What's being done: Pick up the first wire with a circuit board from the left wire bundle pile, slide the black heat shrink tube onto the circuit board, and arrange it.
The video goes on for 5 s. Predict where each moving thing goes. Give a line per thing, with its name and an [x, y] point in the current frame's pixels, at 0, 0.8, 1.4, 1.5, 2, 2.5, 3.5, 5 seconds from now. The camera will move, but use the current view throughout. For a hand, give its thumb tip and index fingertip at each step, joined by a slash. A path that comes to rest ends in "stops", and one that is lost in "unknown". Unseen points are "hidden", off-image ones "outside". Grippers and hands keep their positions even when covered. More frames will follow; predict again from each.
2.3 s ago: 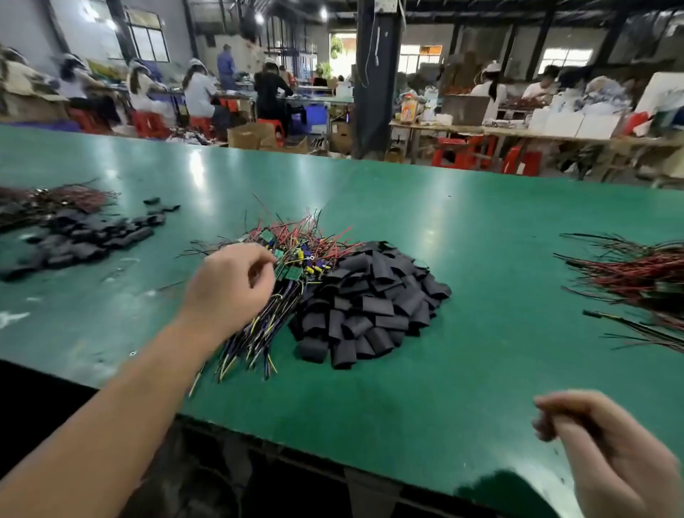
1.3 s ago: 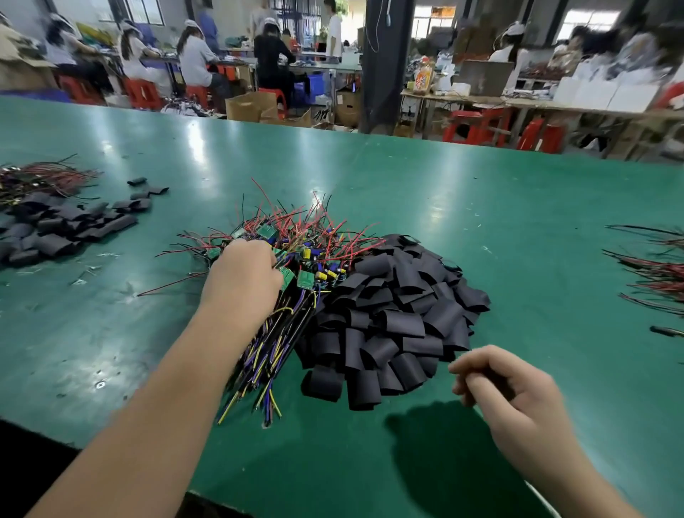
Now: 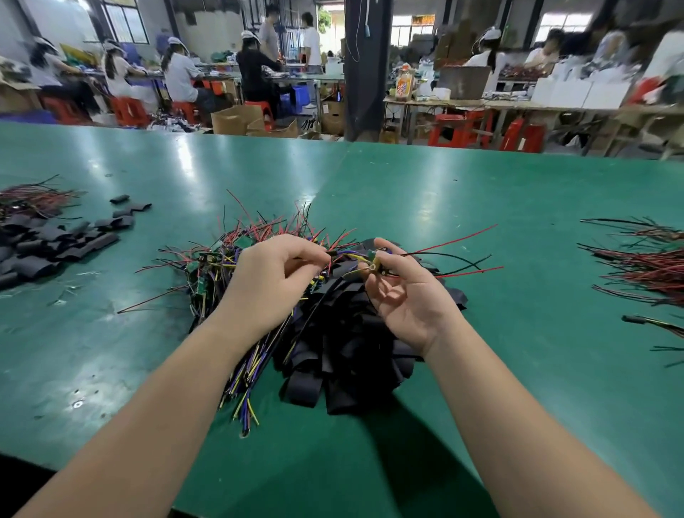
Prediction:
wired circuit board: [372, 262] [410, 269] [489, 267] [478, 282] [457, 302] [424, 298] [404, 289] [409, 296]
black heat shrink tube: hidden hidden hidden hidden hidden hidden [439, 322] [520, 374]
left hand: [319, 266]/[332, 260] [271, 233]/[256, 226] [423, 261]/[420, 281] [428, 276]/[426, 307] [428, 303]/[438, 307] [393, 300]/[401, 314] [381, 292]/[387, 313] [385, 295]/[393, 317]
right hand: [370, 256]/[373, 239] [383, 271]/[397, 253] [470, 270]/[474, 254] [456, 285]/[453, 266] [445, 313]/[463, 295] [430, 321]/[443, 298] [434, 311]/[455, 318] [509, 392]/[525, 362]

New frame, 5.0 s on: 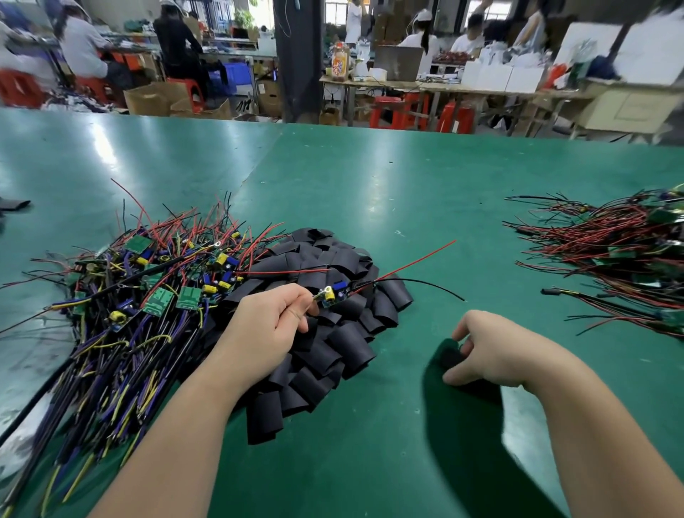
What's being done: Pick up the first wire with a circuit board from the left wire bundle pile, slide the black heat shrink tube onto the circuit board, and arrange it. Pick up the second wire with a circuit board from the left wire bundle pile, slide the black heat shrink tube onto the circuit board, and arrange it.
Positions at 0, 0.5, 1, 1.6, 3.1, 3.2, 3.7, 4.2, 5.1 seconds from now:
wired circuit board: [333, 292] [334, 297] [339, 298] [335, 292] [425, 292] [460, 282] [462, 304] [481, 296] [485, 307]
black heat shrink tube: [452, 358] [488, 287] [498, 266] [495, 266] [430, 290] [460, 279] [461, 303] [480, 297] [485, 305]
left hand: [308, 293]/[316, 317] [309, 296]/[316, 317] [314, 294]/[318, 323] [311, 294]/[315, 328] [338, 299]/[349, 314] [300, 278]/[314, 284] [169, 268]/[165, 251] [172, 285]/[149, 266] [227, 215]/[238, 205]
right hand: [441, 379]/[457, 345] [479, 283]/[480, 271] [532, 262]/[490, 238] [523, 262]/[498, 242] [428, 293]/[429, 274] [455, 280]/[466, 274] [452, 328]/[449, 317] [446, 321]/[453, 299] [411, 311]/[398, 304]

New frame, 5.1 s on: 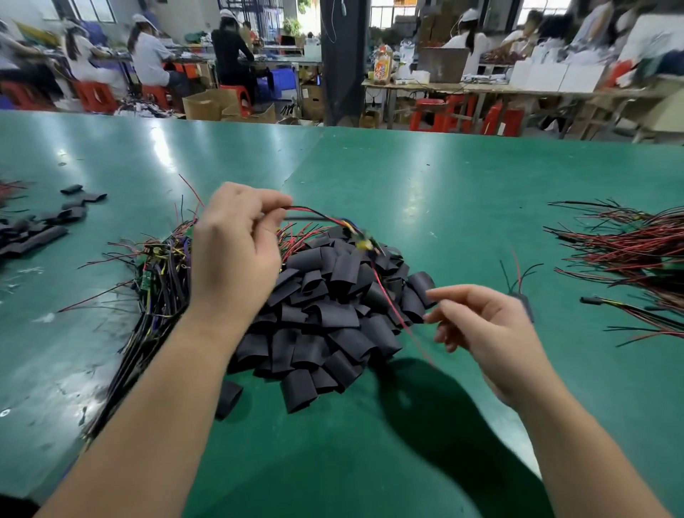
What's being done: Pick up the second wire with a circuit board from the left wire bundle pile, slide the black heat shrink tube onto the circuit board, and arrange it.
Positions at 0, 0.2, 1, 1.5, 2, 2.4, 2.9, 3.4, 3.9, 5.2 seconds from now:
wired circuit board: [276, 214] [313, 230] [408, 316] [398, 315] [390, 309] [362, 292] [348, 284] [319, 272] [329, 275] [373, 299]
black heat shrink tube: hidden hidden hidden hidden hidden hidden hidden [357, 339] [372, 315] [438, 291]
wired circuit board: [366, 244] [395, 317] [404, 328] stops
left hand: [273, 209]/[283, 200] [310, 230]/[320, 221] [405, 333]/[398, 282] [396, 324]/[393, 288] [381, 308]/[384, 296] [357, 296]/[363, 291] [360, 288]/[359, 298] [330, 276]/[340, 290] [334, 284]/[342, 298] [363, 312]/[369, 334]
right hand: [438, 308]/[425, 299] [415, 333]/[398, 328] [448, 289]/[438, 287] [418, 305]/[419, 307] [412, 305]/[412, 294] [389, 280]/[390, 271] [387, 269]/[389, 259] [372, 349]/[388, 342] [375, 346]/[370, 313] [433, 315]/[439, 282]

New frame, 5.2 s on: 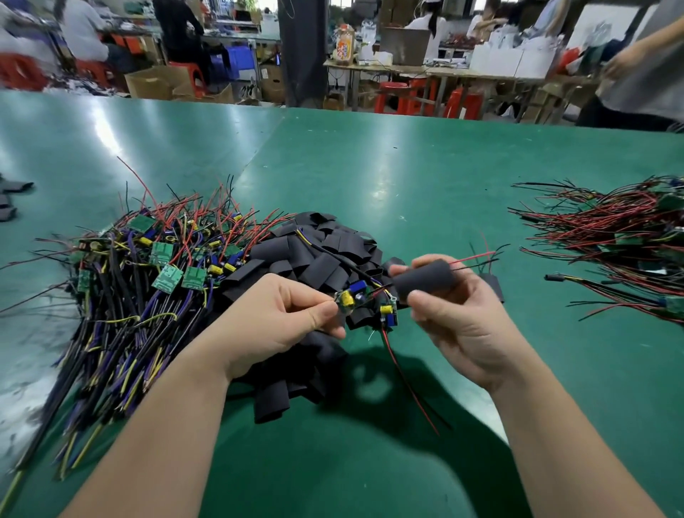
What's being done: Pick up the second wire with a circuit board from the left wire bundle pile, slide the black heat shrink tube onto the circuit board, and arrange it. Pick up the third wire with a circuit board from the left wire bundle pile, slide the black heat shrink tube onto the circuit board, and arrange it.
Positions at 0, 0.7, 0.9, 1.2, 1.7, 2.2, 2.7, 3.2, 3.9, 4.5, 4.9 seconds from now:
wired circuit board: [352, 294] [356, 317] [364, 309] [439, 261] [468, 278] [455, 273] stops
black heat shrink tube: [423, 280] [360, 316] [364, 308] [439, 260] [465, 276] [452, 271] stops
wired circuit board: [388, 314] [388, 314] [388, 314] [388, 314] [388, 314] [388, 314] [373, 312] [390, 281] [361, 301] [309, 262] [301, 251]
left hand: [337, 304]/[345, 327] [352, 319]/[351, 339] [352, 314]/[345, 330] [296, 239]/[315, 270] [215, 256]/[227, 230] [219, 270]/[216, 252] [291, 278]/[312, 262] [205, 202]/[201, 167] [346, 298]/[355, 316] [304, 263]/[302, 299] [294, 254]/[295, 288]
right hand: [412, 303]/[416, 267] [361, 336]/[363, 301] [356, 308]/[353, 286] [447, 253]/[441, 252] [492, 285]/[487, 275] [447, 293]/[439, 284] [359, 318]/[380, 307] [402, 281]/[390, 262] [385, 305]/[391, 302] [334, 327]/[334, 324] [300, 334]/[300, 304]

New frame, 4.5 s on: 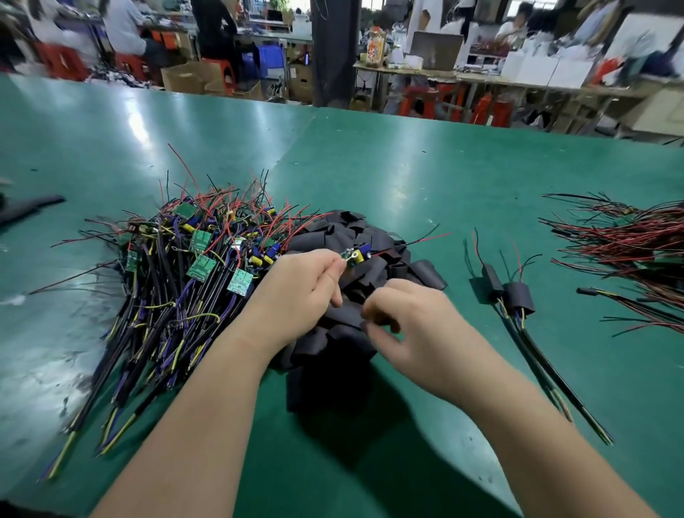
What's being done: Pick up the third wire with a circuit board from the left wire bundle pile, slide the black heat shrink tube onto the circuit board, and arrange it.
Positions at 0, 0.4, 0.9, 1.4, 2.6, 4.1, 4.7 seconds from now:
wired circuit board: [357, 255] [351, 245] [356, 247] [372, 265] [399, 285] [410, 297] [412, 303]
black heat shrink tube: hidden [338, 310] [494, 250] [523, 261] [444, 272] [428, 290] [423, 300]
left hand: [341, 258]/[338, 292] [333, 248]/[331, 282] [338, 252]/[349, 279] [350, 264]/[348, 303] [378, 286]/[390, 311] [393, 300]/[399, 327] [393, 304]/[393, 335]
right hand: [367, 321]/[368, 319] [330, 327]/[332, 298] [505, 246]/[490, 247] [524, 256]/[515, 257] [445, 280]/[433, 267] [434, 303]/[419, 268] [410, 319]/[413, 281]

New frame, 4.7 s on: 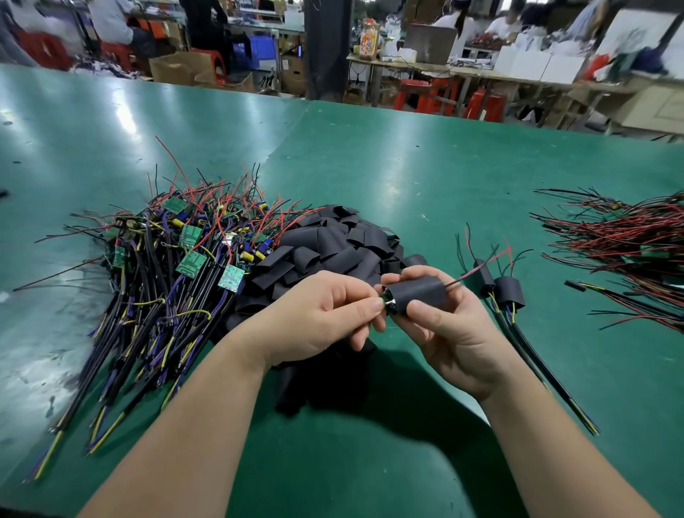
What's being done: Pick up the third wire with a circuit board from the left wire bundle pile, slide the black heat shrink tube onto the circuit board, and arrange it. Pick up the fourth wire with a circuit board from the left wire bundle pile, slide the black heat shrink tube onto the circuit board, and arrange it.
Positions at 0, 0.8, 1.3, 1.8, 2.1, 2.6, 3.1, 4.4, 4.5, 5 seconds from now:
wired circuit board: [404, 298] [403, 299] [440, 267] [478, 275] [477, 277] stops
black heat shrink tube: [415, 295] [406, 298] [446, 266] [477, 273] [476, 275] stops
wired circuit board: [231, 278] [231, 278] [231, 278] [231, 278] [258, 281] [305, 287] [355, 294] [383, 283] [387, 283] [386, 278]
left hand: [385, 299]/[384, 329] [382, 304]/[372, 337] [370, 264]/[374, 290] [314, 262]/[322, 256] [232, 252]/[216, 236] [196, 227]/[194, 219] [371, 293]/[372, 282] [364, 300]/[354, 268] [366, 300]/[339, 276] [350, 259]/[334, 232]
right hand: [402, 314]/[405, 276] [386, 314]/[387, 284] [434, 265]/[436, 265] [484, 291]/[463, 275] [474, 296]/[465, 279] [460, 290]/[445, 276] [382, 291]/[367, 274] [391, 290]/[405, 285] stops

